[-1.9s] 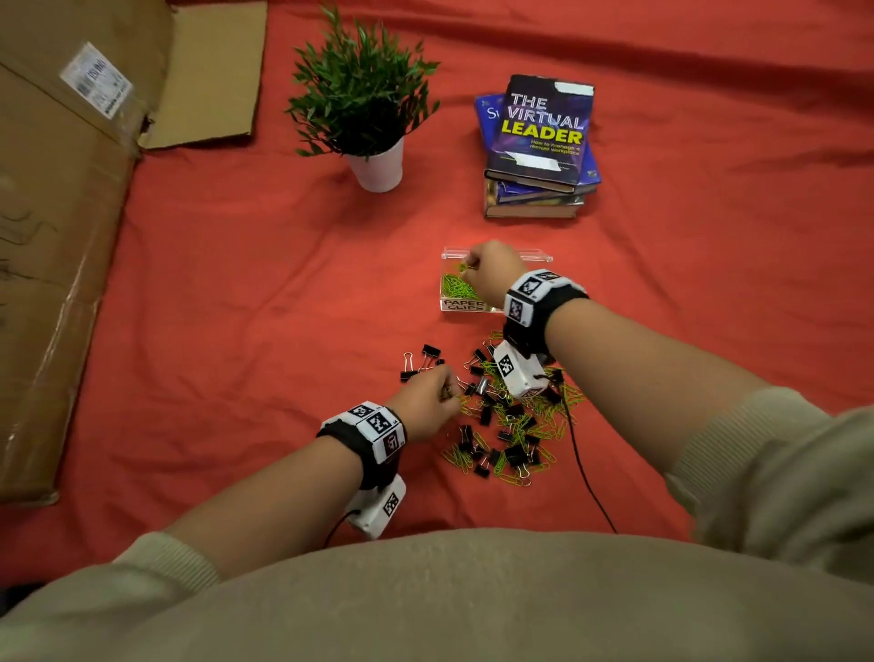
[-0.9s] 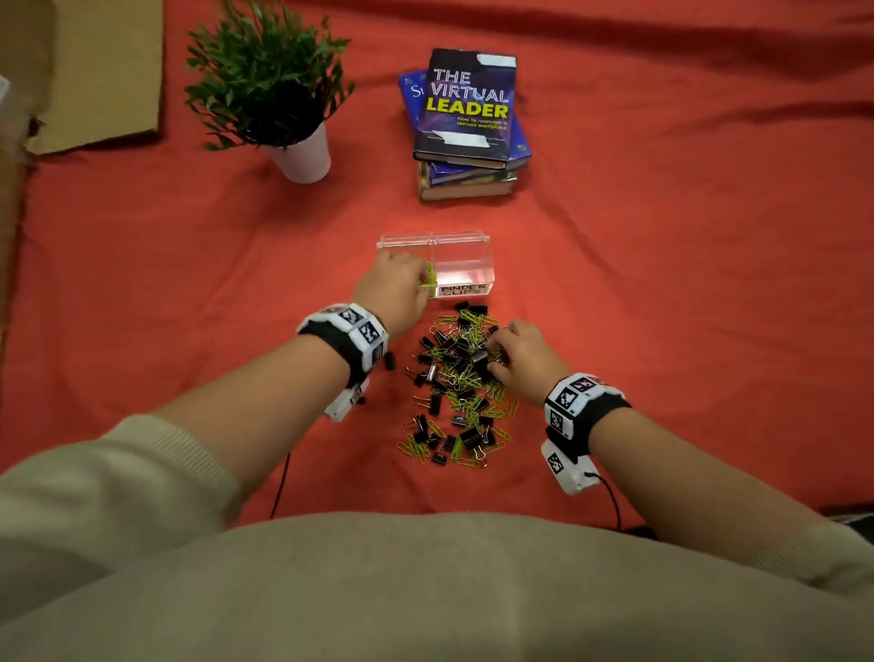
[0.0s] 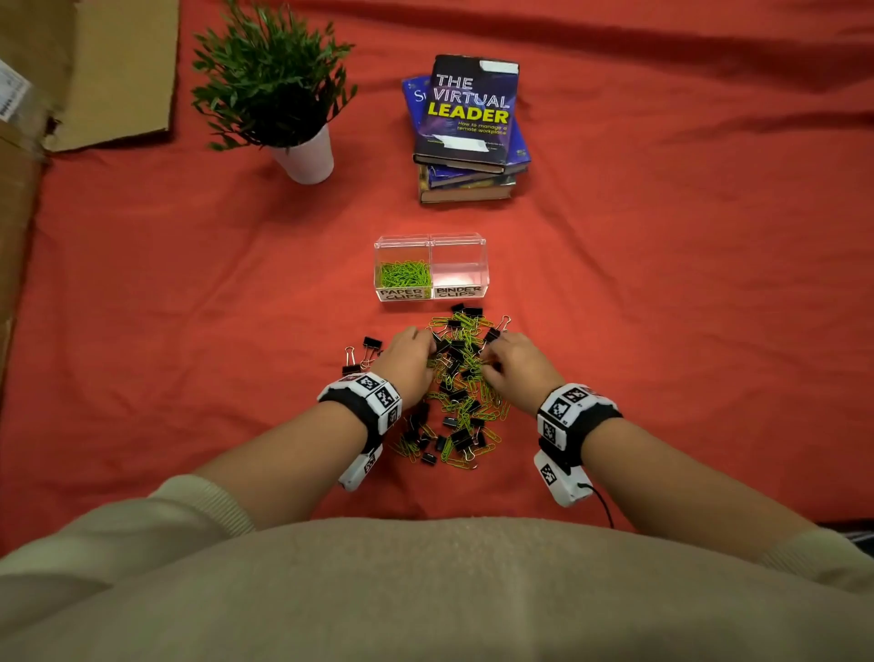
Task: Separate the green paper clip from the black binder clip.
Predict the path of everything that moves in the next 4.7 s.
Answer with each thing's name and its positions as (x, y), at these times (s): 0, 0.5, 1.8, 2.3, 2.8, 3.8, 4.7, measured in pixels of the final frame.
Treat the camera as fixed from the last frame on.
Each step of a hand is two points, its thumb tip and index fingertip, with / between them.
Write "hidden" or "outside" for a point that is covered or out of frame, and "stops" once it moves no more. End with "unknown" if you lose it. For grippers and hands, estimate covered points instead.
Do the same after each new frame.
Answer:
small bunch of green paper clips: hidden hidden hidden (400, 338) (391, 261) hidden hidden
left hand: (433, 370)/(433, 350) (415, 375)/(415, 361) (406, 365)/(422, 353) (398, 339)/(401, 342) (385, 255)/(391, 256) (400, 342)/(379, 348) (406, 350)/(412, 343)
right hand: (485, 366)/(484, 359) (500, 364)/(488, 360) (475, 351)/(478, 355) (425, 265)/(430, 273) (444, 304)/(438, 308) (451, 328)/(451, 320) (479, 317)/(467, 318)

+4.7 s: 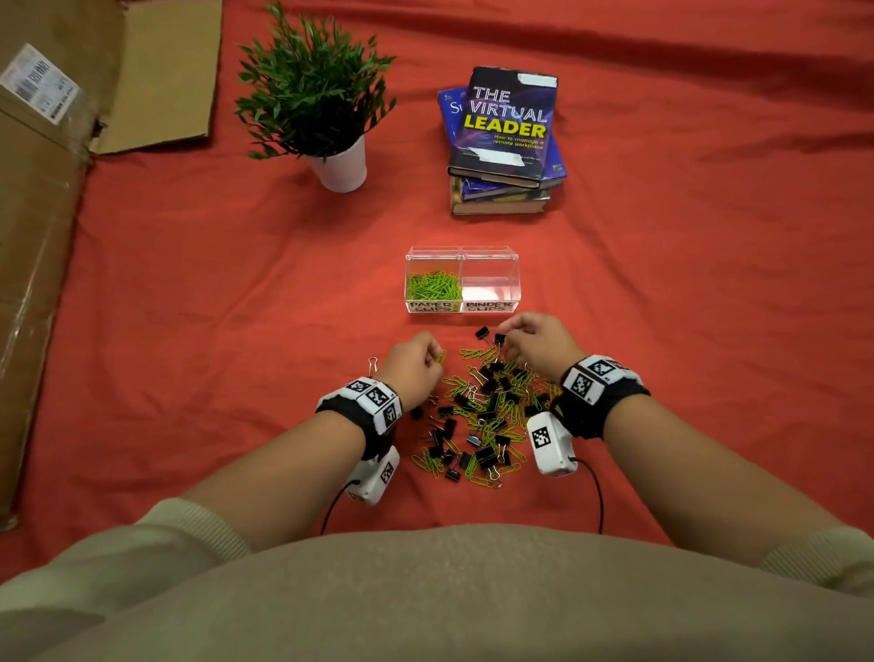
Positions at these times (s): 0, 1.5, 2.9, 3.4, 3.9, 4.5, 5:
left hand: (434, 364)/(441, 357) (456, 389)/(451, 370) (406, 329)/(415, 325) (406, 398)/(399, 384) (450, 407)/(447, 394) (419, 369)/(422, 364) (443, 386)/(440, 378)
right hand: (509, 334)/(497, 334) (506, 357)/(484, 353) (440, 276)/(431, 279) (463, 404)/(453, 399) (492, 355)/(489, 346) (478, 370)/(484, 373) (487, 356)/(487, 362)

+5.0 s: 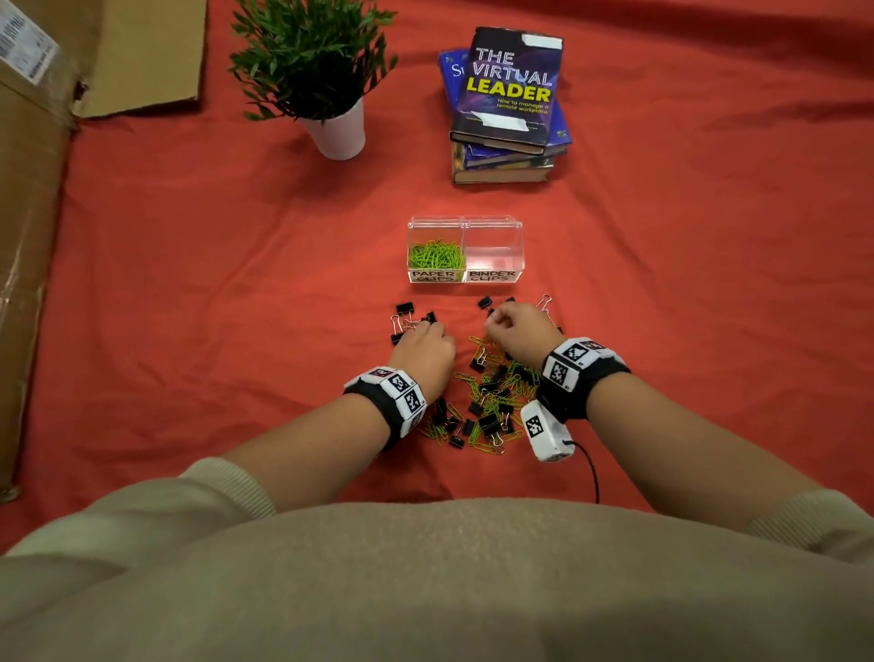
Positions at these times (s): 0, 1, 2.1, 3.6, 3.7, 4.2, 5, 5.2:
left hand: (446, 356)/(443, 348) (480, 376)/(459, 361) (457, 379)/(446, 361) (438, 345)/(458, 347) (429, 350)/(448, 351) (444, 409)/(438, 397) (459, 412)/(456, 392) (446, 384)/(449, 372)
right hand: (491, 325)/(490, 332) (515, 334)/(493, 334) (526, 379)/(527, 372) (514, 357)/(499, 353) (494, 357)/(490, 361) (473, 394)/(486, 382) (505, 395)/(499, 389) (494, 422)/(477, 421)

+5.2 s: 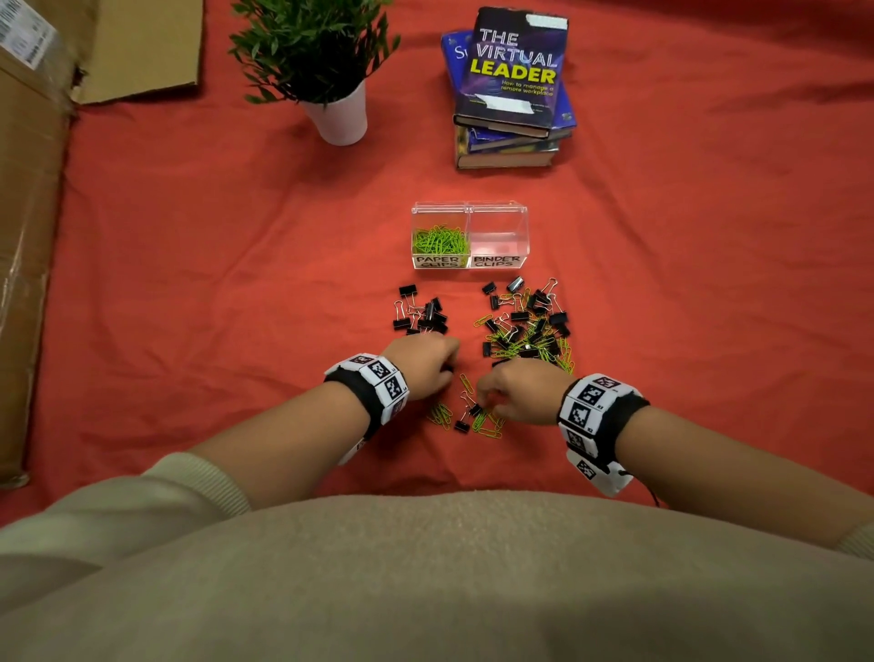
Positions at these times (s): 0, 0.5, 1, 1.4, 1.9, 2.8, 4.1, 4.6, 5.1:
handful of green paper clips: hidden hidden (524, 372) (524, 389) (519, 395) (511, 404) hidden hidden hidden
left hand: (451, 369)/(454, 358) (467, 379)/(478, 371) (460, 363)/(461, 366) (426, 361)/(449, 365) (438, 415)/(453, 396) (440, 403)/(442, 387) (427, 233)/(435, 229) (450, 377)/(449, 374) (443, 415)/(438, 410)
right hand: (499, 407)/(482, 406) (501, 420)/(488, 412) (499, 387)/(510, 387) (509, 376)/(492, 380) (510, 448)/(487, 411) (503, 418)/(501, 418) (477, 279)/(467, 283) (486, 415)/(486, 412) (489, 425)/(483, 419)

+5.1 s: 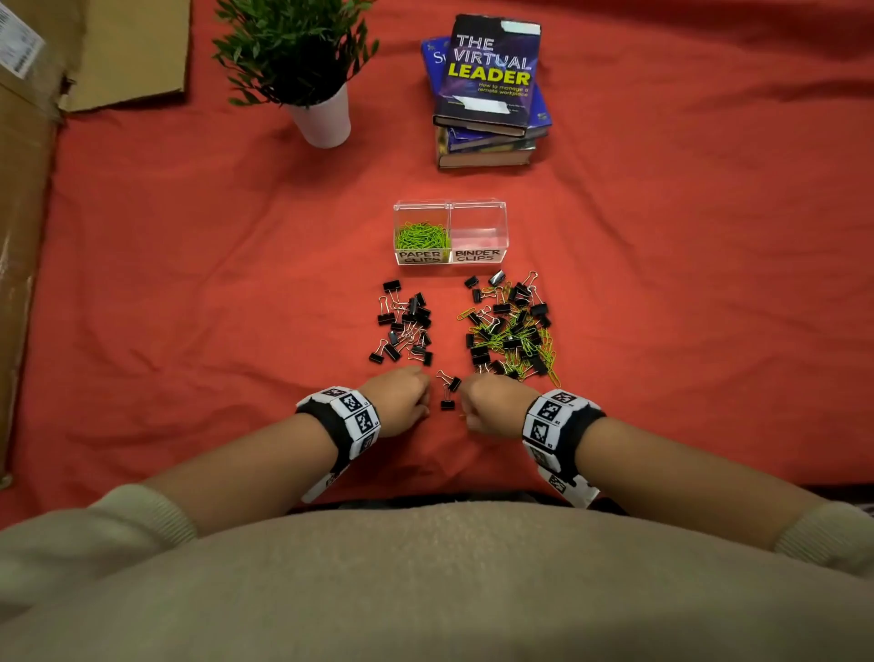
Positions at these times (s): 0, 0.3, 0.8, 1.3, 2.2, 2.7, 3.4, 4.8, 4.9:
small bunch of green paper clips: hidden hidden hidden hidden (552, 325) (524, 304) (487, 277) hidden hidden
left hand: (428, 406)/(423, 401) (443, 360)/(454, 362) (473, 359)/(464, 341) (486, 338)/(481, 321) (489, 337)/(481, 322) (484, 336)/(476, 326) (442, 307)/(442, 312) (439, 314)/(445, 306) (437, 318)/(443, 307)
right hand: (473, 414)/(467, 409) (530, 339)/(518, 355) (519, 352)/(537, 351) (531, 339)/(535, 336) (545, 317)/(536, 311) (509, 334)/(497, 330) (478, 262)/(479, 271) (493, 305)/(484, 305) (474, 297)/(464, 296)

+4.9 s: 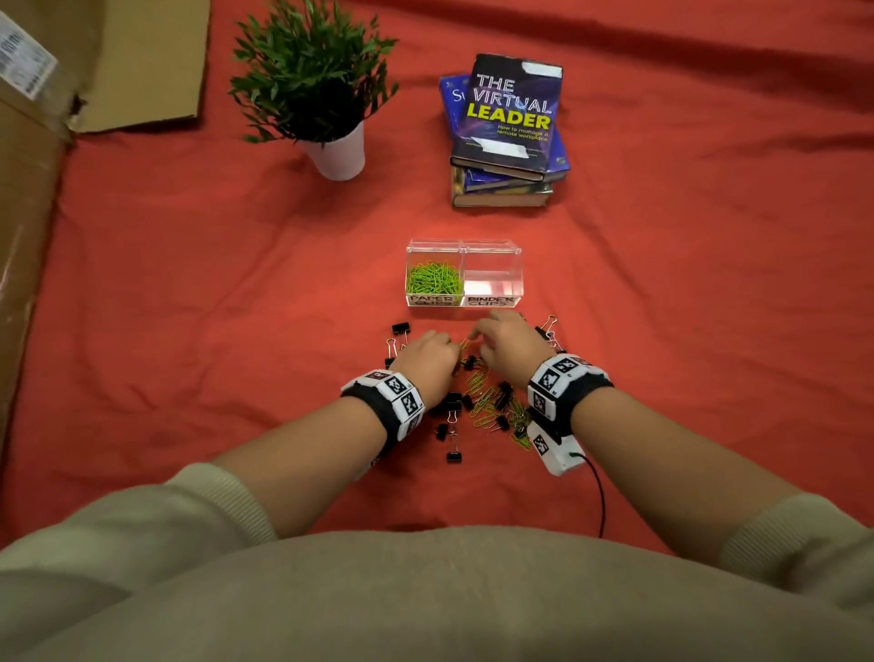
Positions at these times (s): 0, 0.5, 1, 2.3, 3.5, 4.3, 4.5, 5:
left hand: (446, 365)/(453, 353) (446, 355)/(446, 350) (460, 368)/(453, 353) (469, 342)/(465, 337) (486, 330)/(485, 357) (491, 416)/(480, 391) (492, 415)/(482, 392) (474, 400)/(469, 388)
right hand: (486, 346)/(475, 343) (499, 359)/(500, 349) (480, 386)/(474, 371) (492, 391)/(486, 392) (507, 416)/(504, 399) (515, 407)/(512, 396) (502, 413)/(508, 396) (497, 414)/(495, 396)

